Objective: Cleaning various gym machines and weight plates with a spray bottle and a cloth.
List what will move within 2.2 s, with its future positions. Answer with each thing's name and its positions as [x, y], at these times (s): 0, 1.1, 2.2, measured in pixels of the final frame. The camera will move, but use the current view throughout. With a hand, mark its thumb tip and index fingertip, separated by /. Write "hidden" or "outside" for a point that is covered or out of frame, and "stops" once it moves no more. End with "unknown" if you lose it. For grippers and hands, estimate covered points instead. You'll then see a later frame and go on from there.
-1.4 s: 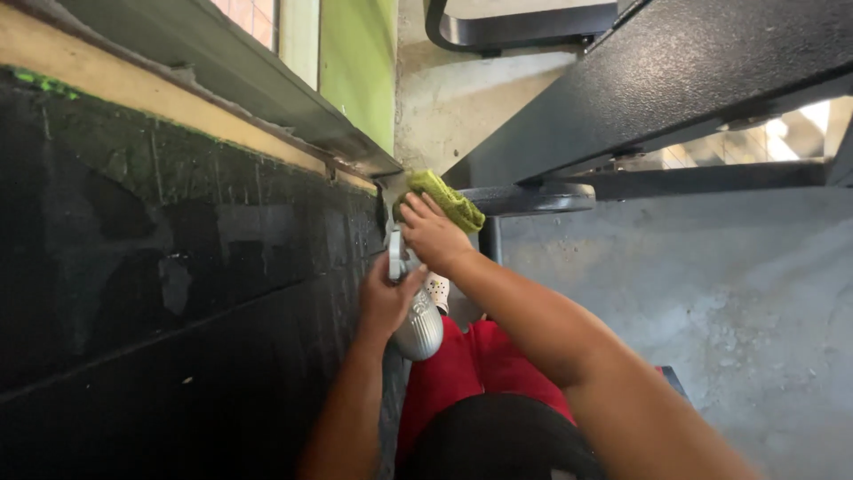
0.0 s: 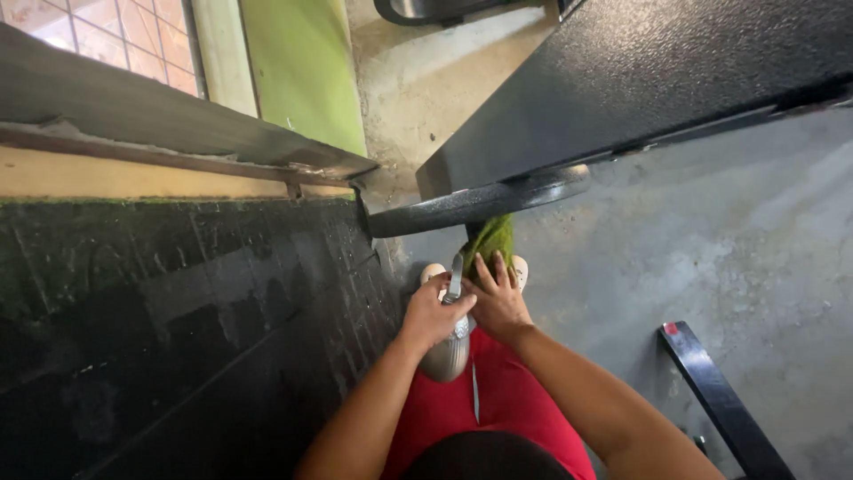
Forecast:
silver spray bottle: [449, 339] [473, 333] [444, 344]
green cloth: [489, 248] [501, 248] [560, 207]
left hand: [473, 299]/[461, 281] [498, 299]/[480, 283] [468, 303]/[459, 286]
right hand: [470, 299]/[461, 273] [509, 253]/[504, 246] [542, 190]/[523, 185]

